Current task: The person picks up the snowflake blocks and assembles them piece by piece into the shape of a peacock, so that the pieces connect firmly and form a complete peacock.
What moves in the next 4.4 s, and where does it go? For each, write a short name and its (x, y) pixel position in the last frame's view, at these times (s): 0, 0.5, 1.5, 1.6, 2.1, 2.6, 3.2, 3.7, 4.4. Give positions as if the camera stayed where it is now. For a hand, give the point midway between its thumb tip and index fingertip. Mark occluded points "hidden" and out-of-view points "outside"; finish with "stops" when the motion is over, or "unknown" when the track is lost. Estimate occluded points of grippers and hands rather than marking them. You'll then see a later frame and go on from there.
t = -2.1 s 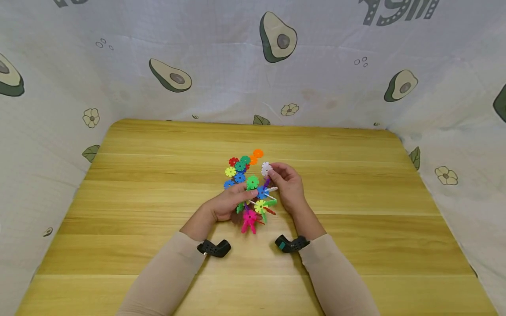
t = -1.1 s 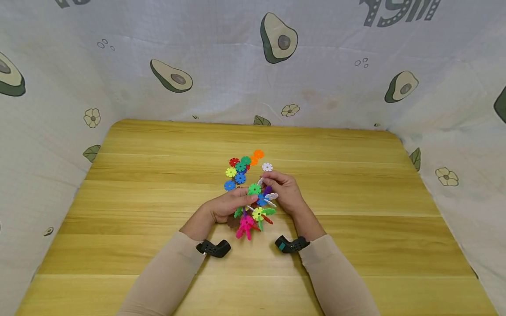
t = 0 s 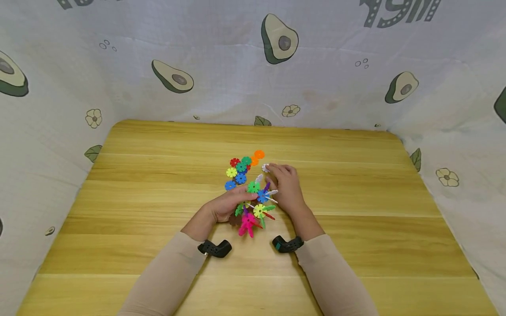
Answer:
multicolored snowflake block assembly: (255, 208) (255, 207) (254, 206) (254, 206) (255, 206) (255, 205) (255, 201) (230, 167) (225, 166)
white snowflake block: (259, 179) (259, 177) (259, 177) (258, 177) (257, 176) (256, 176) (253, 171) (206, 153) (197, 159)
white snowflake block: (266, 168) (266, 173) (266, 177) (265, 178) (264, 182) (264, 181) (260, 176) (213, 151) (202, 154)
left hand: (268, 197) (268, 197) (269, 196) (269, 196) (269, 195) (269, 193) (266, 185) (236, 155) (231, 157)
right hand: (275, 173) (278, 173) (279, 176) (279, 177) (277, 179) (276, 180) (277, 172) (245, 196) (262, 183)

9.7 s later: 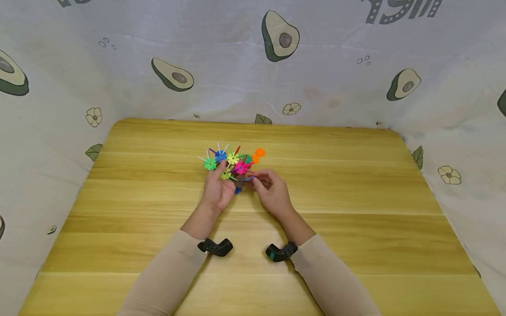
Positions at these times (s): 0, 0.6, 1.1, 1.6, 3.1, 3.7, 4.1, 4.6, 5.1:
multicolored snowflake block assembly: (229, 166) (244, 170) (255, 170) (257, 176) (317, 168) stops
white snowflake block: (202, 159) (217, 160) (227, 170) (231, 172) (292, 159) stops
white snowflake block: (208, 154) (225, 156) (233, 163) hidden hidden hidden hidden hidden hidden
blue snowflake block: (248, 179) (259, 186) (274, 183) (280, 188) (335, 179) (334, 181) stops
brown snowflake block: hidden hidden hidden hidden (240, 179) (240, 179) (240, 179) (240, 179) (255, 180)
left hand: (235, 158) (251, 163) (250, 165) (251, 162) (252, 184) (248, 192) (247, 191) (245, 191) (246, 185)
right hand: (263, 178) (266, 170) (279, 165) (279, 167) (342, 155) (349, 154) (353, 151) (253, 182) (257, 181)

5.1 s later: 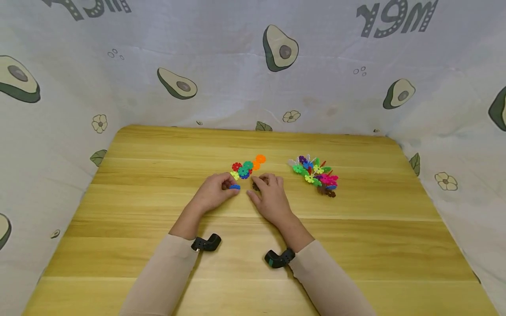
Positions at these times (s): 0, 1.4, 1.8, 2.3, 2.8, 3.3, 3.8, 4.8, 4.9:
blue snowflake block: (235, 187) (247, 184) (247, 185) (235, 172) (236, 174) (233, 176) (234, 178) (231, 186) (233, 193)
brown snowflake block: (255, 185) (254, 183) (252, 183) (242, 167) (243, 169) (237, 170) stops
left hand: (247, 190) (256, 187) (256, 188) (246, 175) (246, 178) (242, 181) (244, 181) (240, 167) (241, 168)
right hand: (258, 186) (266, 182) (263, 182) (256, 175) (255, 177) (260, 173) (256, 177) (254, 182) (255, 184)

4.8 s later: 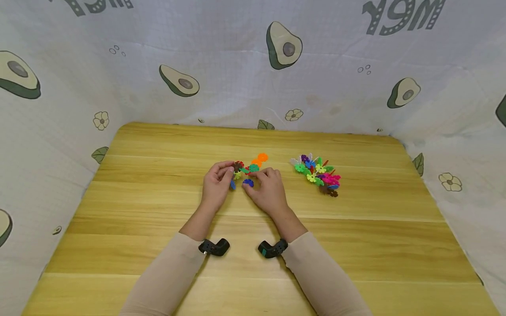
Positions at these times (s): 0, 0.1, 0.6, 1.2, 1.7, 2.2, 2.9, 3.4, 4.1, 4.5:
blue snowflake block: (232, 185) (234, 192) (243, 225) stops
brown snowflake block: (236, 167) (236, 168) (239, 173) (240, 174) (240, 174) (239, 176) (239, 175) (238, 177) stops
teal snowflake block: (244, 171) (244, 173) (246, 177) (240, 177) (241, 181) (235, 183) (235, 183) (231, 184) hidden hidden
dark blue snowflake block: (248, 183) (248, 182) (256, 173) (255, 171) (248, 175) (246, 177) (244, 176) (243, 178) (241, 184) (240, 186)
left hand: (242, 166) (242, 167) (244, 169) (246, 170) (246, 170) (247, 170) (246, 167) (244, 170) (247, 171) (247, 174)
right hand: (256, 181) (256, 183) (264, 172) (262, 172) (257, 177) (255, 178) (255, 175) (257, 175) (269, 166) (263, 171)

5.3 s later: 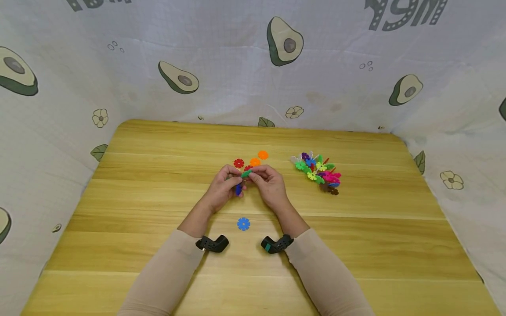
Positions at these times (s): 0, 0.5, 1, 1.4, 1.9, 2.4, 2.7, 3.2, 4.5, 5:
blue snowflake block: (244, 224) (244, 224) (244, 224) (245, 193) (253, 181) (252, 173) (249, 175) (252, 173) (253, 174) (258, 171)
brown snowflake block: (240, 180) (240, 180) (235, 170) (234, 168) (235, 170) hidden hidden hidden hidden hidden
teal snowflake block: hidden hidden hidden hidden (231, 181) (239, 186) (239, 186) (242, 186) (247, 187) (248, 186)
teal snowflake block: (246, 174) (245, 174) (236, 163) (235, 160) (233, 163) (242, 168) (241, 171) (244, 173) stops
dark blue snowflake block: (239, 190) (239, 188) (236, 177) (237, 175) (239, 174) hidden hidden hidden hidden hidden
left hand: (249, 176) (248, 172) (239, 166) (238, 164) (242, 169) (248, 169) (249, 172) (251, 172) stops
right hand: (258, 173) (258, 172) (246, 201) (250, 189) (257, 181) (262, 169) (261, 171) (264, 169) (267, 171) (269, 167)

